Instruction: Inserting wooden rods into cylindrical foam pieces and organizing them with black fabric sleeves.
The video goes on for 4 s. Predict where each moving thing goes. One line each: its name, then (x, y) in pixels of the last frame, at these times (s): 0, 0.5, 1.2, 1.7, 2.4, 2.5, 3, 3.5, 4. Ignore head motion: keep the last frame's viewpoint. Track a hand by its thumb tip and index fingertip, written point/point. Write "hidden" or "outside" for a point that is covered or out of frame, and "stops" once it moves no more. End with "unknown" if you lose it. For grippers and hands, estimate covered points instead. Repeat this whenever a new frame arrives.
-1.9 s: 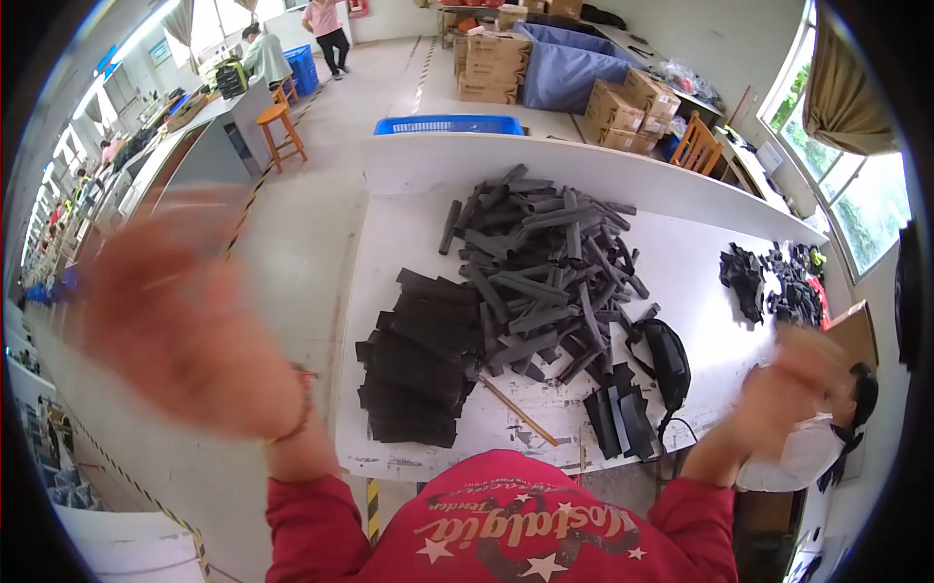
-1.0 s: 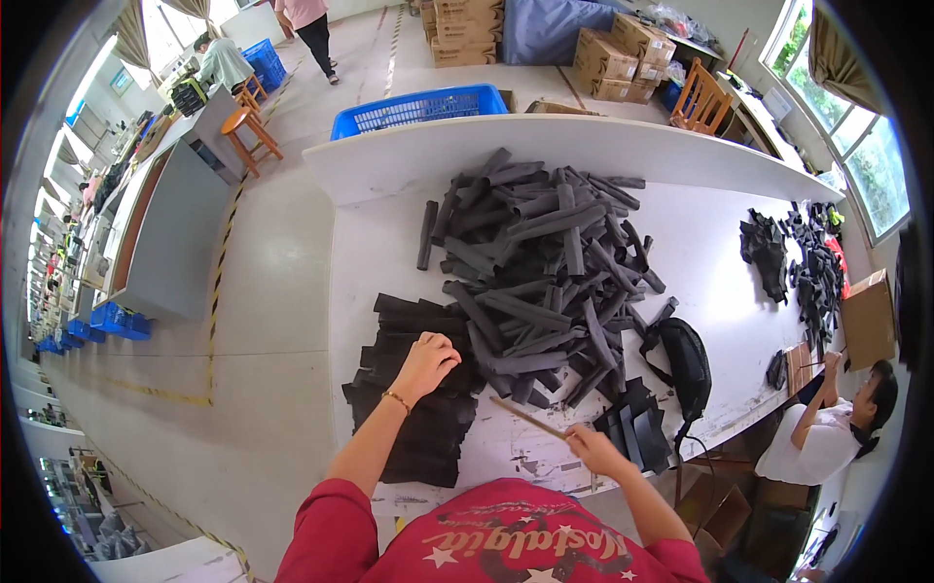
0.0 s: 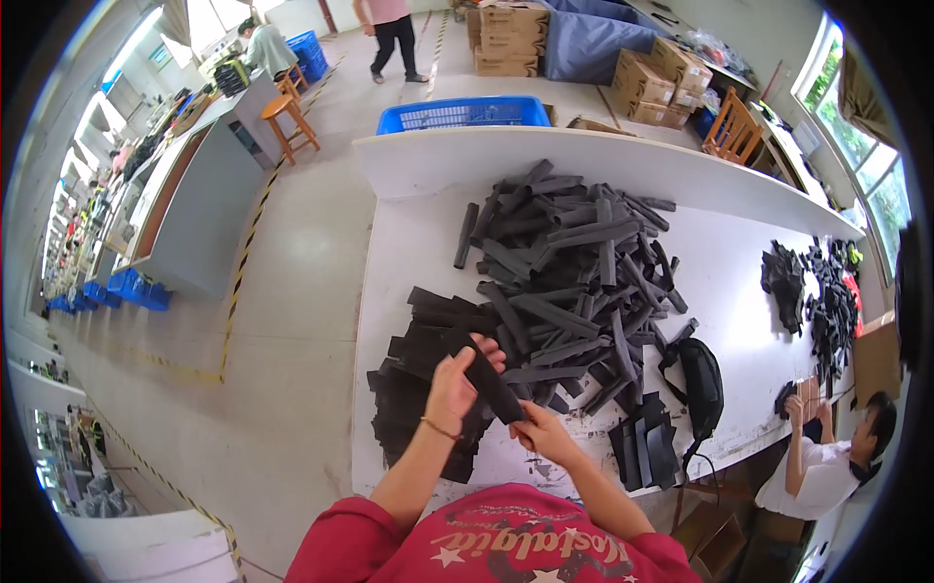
wooden rod: (493, 388) (474, 421) (506, 398) (484, 354) (487, 415) (492, 417) (488, 429) (496, 431) (523, 436)
black fabric sleeve: (485, 376) (428, 331) (442, 332) (484, 351) (479, 384) (487, 384) (475, 381) (481, 374) (507, 376)
left hand: (473, 348)/(482, 340) (430, 313)/(440, 316) (422, 312)/(433, 306) (496, 369)/(506, 363) (464, 333)/(475, 334) (466, 331)/(484, 334) (452, 349)/(469, 363) (469, 347)/(490, 360) (442, 341)/(477, 341)
right hand: (515, 427)/(507, 412) (514, 460)/(512, 464) (544, 439)/(542, 438) (516, 393)/(516, 385) (516, 447)/(512, 455) (519, 460)/(516, 467) (517, 463)/(515, 472) (526, 469)/(522, 478) (553, 476)/(548, 492)

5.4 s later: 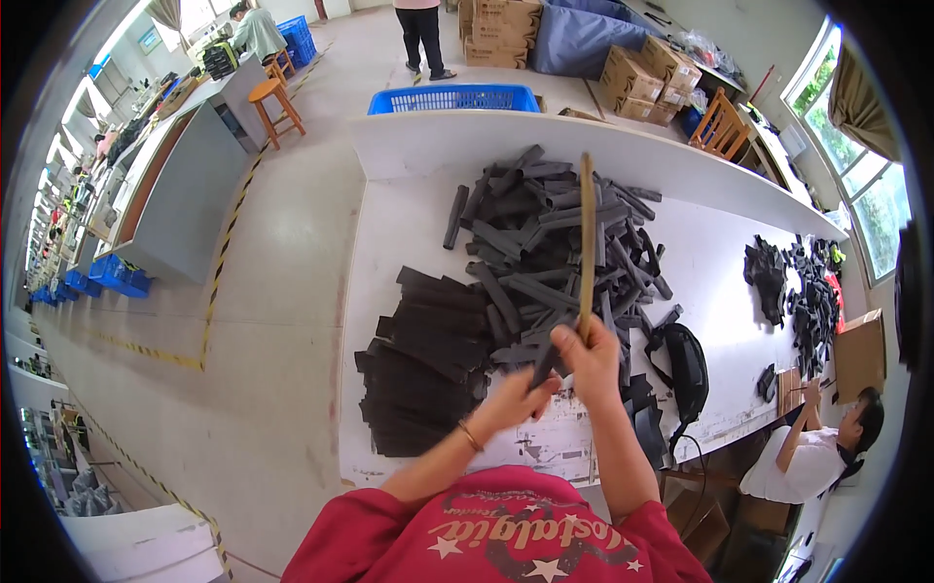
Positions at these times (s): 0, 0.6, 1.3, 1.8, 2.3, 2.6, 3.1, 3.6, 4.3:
wooden rod: (587, 251) (569, 260) (608, 258) (538, 370) (522, 373) (482, 371) (491, 406) (515, 393) (503, 379)
black fabric sleeve: (547, 360) (525, 369) (569, 310) stops
black fabric sleeve: hidden hidden hidden (452, 344) (487, 358) (474, 369) (452, 352) (444, 330) (481, 348)
left hand: (556, 385)/(551, 393) (527, 330)/(529, 327) (483, 349)/(478, 349) (470, 344)/(471, 342) (505, 366)/(507, 362) (460, 334)/(463, 327) (438, 313)/(447, 314) (421, 302)/(433, 300) (475, 328)/(487, 333)
right hand: (554, 331)/(563, 333) (544, 332)/(551, 342) (622, 306)/(630, 300) (583, 397)/(580, 390) (542, 391)/(540, 379) (515, 407)/(504, 398) (519, 444)/(514, 449) (539, 439)/(535, 441) (517, 407)/(514, 408)

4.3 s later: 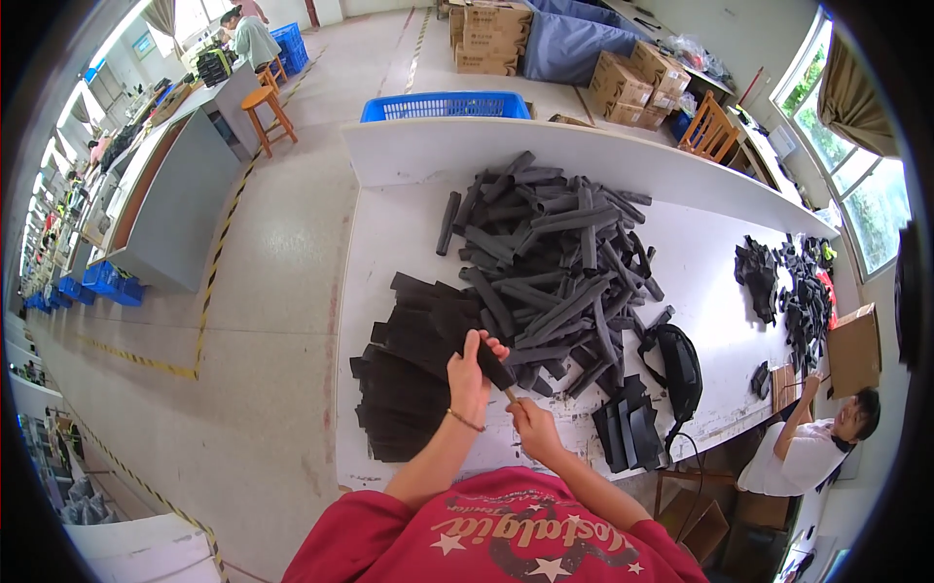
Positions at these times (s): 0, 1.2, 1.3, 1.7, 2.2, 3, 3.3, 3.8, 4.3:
wooden rod: (501, 382) (482, 358) (482, 360) (490, 399) (502, 399) (512, 395) (503, 382) (486, 353) (490, 403)
black fabric sleeve: (479, 351) (479, 360) (479, 362) (475, 367) (422, 312) (436, 320) (464, 336) (482, 352) (472, 361)
left hand: (473, 331)/(485, 336) (464, 326)/(474, 321) (457, 325)/(469, 321) (455, 316)/(459, 320) (391, 286)/(403, 281) (404, 291)/(414, 286) (438, 299)/(449, 297) (466, 327)/(481, 326) (450, 312)/(460, 323)
right hand: (515, 409)/(511, 411) (507, 406)/(506, 387) (507, 412)/(505, 392) (505, 429)/(499, 432) (532, 445)/(528, 446) (541, 440)/(538, 440) (523, 419)/(521, 420) (500, 399)/(498, 404) (511, 438)/(510, 446)

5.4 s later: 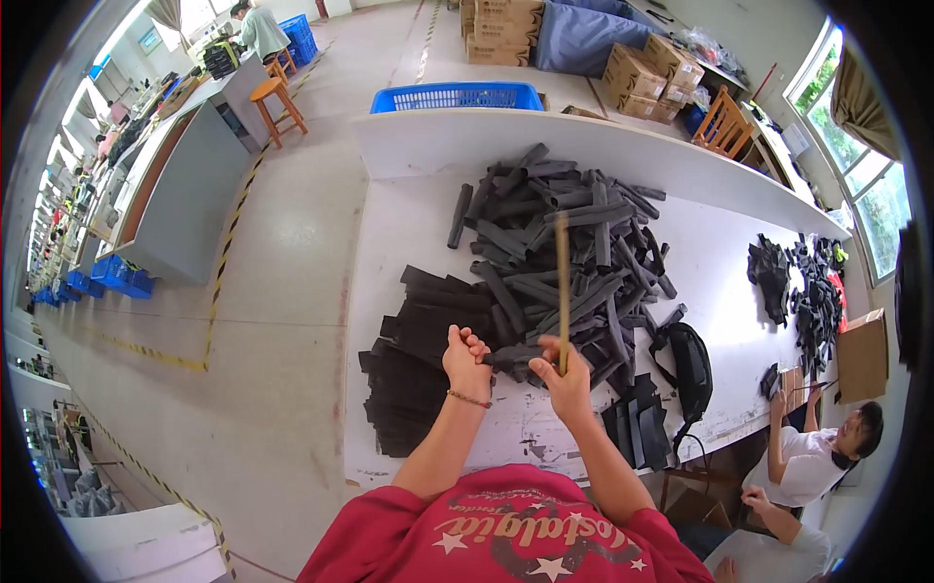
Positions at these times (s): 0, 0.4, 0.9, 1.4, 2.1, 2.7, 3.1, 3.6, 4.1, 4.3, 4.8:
wooden rod: (563, 294) (517, 298) (603, 235) (554, 275) (544, 326) (525, 376) (480, 364) (498, 408) (534, 375) (537, 300) (669, 220)
black fabric sleeve: (509, 356) (541, 384) (559, 332) (533, 373) hidden hidden hidden hidden hidden hidden hidden
black fabric sleeve: hidden hidden hidden hidden hidden (456, 342) (476, 365) (471, 370) (485, 352) (510, 358) (592, 320)
left hand: (452, 324)/(466, 333) (563, 368)/(560, 355) (532, 431)/(523, 439) (537, 341)/(542, 344) (462, 353)/(463, 351) (475, 343)/(476, 340) (471, 345)/(474, 340) (455, 329)/(463, 337) (439, 314)/(453, 319) (463, 321)/(478, 326) (558, 429)/(552, 440)
right hand: (534, 357)/(538, 352) (549, 344)/(555, 351) (586, 290)/(581, 309) (546, 336)/(551, 342) (569, 371)/(566, 369) (559, 401)/(556, 395) (512, 401)/(502, 389) (516, 438)/(512, 445) (532, 407)/(536, 402) (522, 359)/(524, 360) (618, 267)/(610, 290)

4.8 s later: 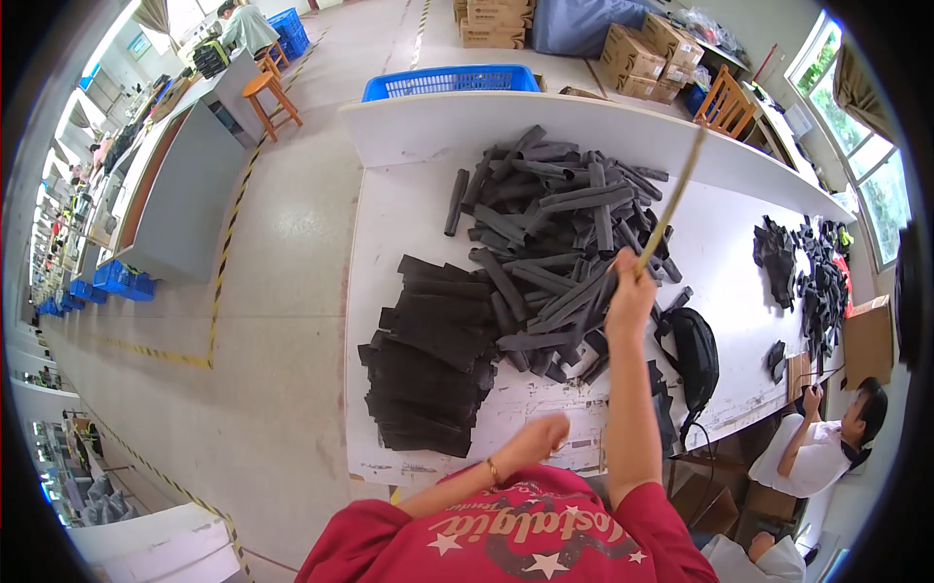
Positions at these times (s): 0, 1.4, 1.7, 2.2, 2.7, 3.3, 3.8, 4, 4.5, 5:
wooden rod: (670, 204) (617, 218) (551, 317) (534, 362) (528, 363) (481, 361) (512, 425) (527, 379) (503, 304) (606, 203)
black fabric sleeve: (591, 313) (609, 264) (609, 264) (609, 264) (609, 264) (609, 264) (609, 264) (609, 264) (609, 264) hidden
black fabric sleeve: hidden hidden hidden (448, 332) (491, 348) (477, 359) (451, 349) (468, 339) (525, 376) (568, 339)
left hand: (560, 420)/(555, 431) (483, 346)/(483, 347) (458, 345)/(456, 338) (465, 331)/(465, 328) (508, 358)/(512, 353) (464, 324)/(473, 325) (413, 291)/(428, 294) (430, 297)/(449, 299) (538, 343)/(542, 347) (529, 390)/(527, 391)
right hand: (618, 254)/(611, 278) (620, 275)/(627, 269) (581, 362)/(583, 359) (578, 391)/(577, 386) (548, 380)/(545, 369) (508, 402)/(505, 403) (553, 469)/(556, 473) (558, 424)/(564, 419) (540, 341)/(537, 341) (592, 274)/(588, 287)

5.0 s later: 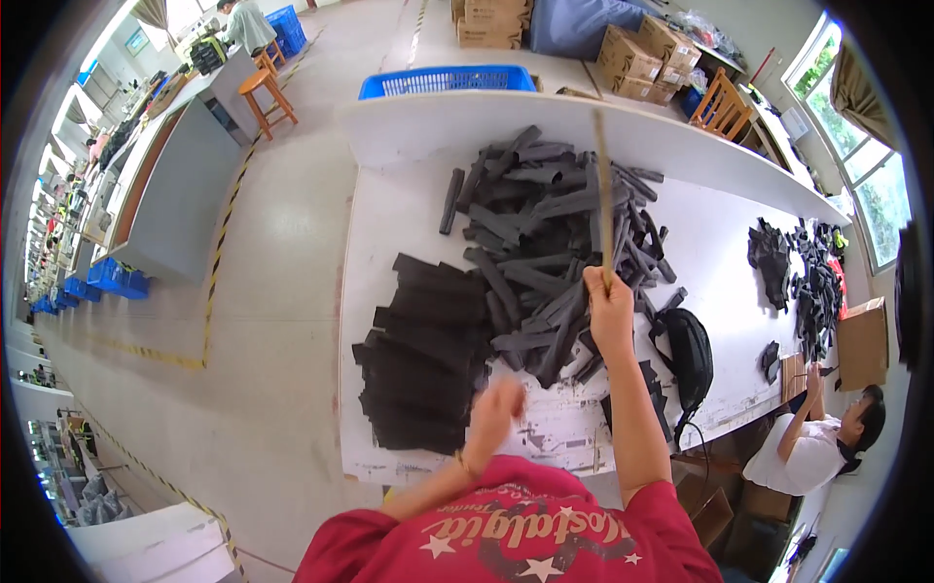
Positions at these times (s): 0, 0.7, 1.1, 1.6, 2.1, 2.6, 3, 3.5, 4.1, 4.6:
wooden rod: (604, 201) (560, 267) (663, 203) (526, 351) (520, 362) (474, 330) (491, 340) (507, 414) (471, 330) (570, 220)
black fabric sleeve: (565, 338) (528, 369) (606, 260) (579, 251) stops
black fabric sleeve: hidden hidden hidden hidden (444, 336) (467, 339) (481, 341) (467, 362) (502, 355) (551, 329)
left hand: (525, 389)/(523, 390) (529, 327)/(537, 333) (511, 379)/(512, 379) (449, 334)/(448, 331) (457, 333)/(457, 332) (471, 335)/(481, 336) (486, 327)/(492, 334) (452, 306)/(461, 318) (457, 313)/(471, 320) (550, 362)/(552, 379)
right hand: (589, 272)/(585, 285) (542, 328)/(537, 336) (644, 251)/(641, 254) (574, 379)/(574, 375) (557, 382)/(556, 372) (504, 382)/(500, 376) (514, 396)/(510, 396) (534, 448)/(531, 454) (514, 378)/(519, 368) (571, 296)/(575, 304)

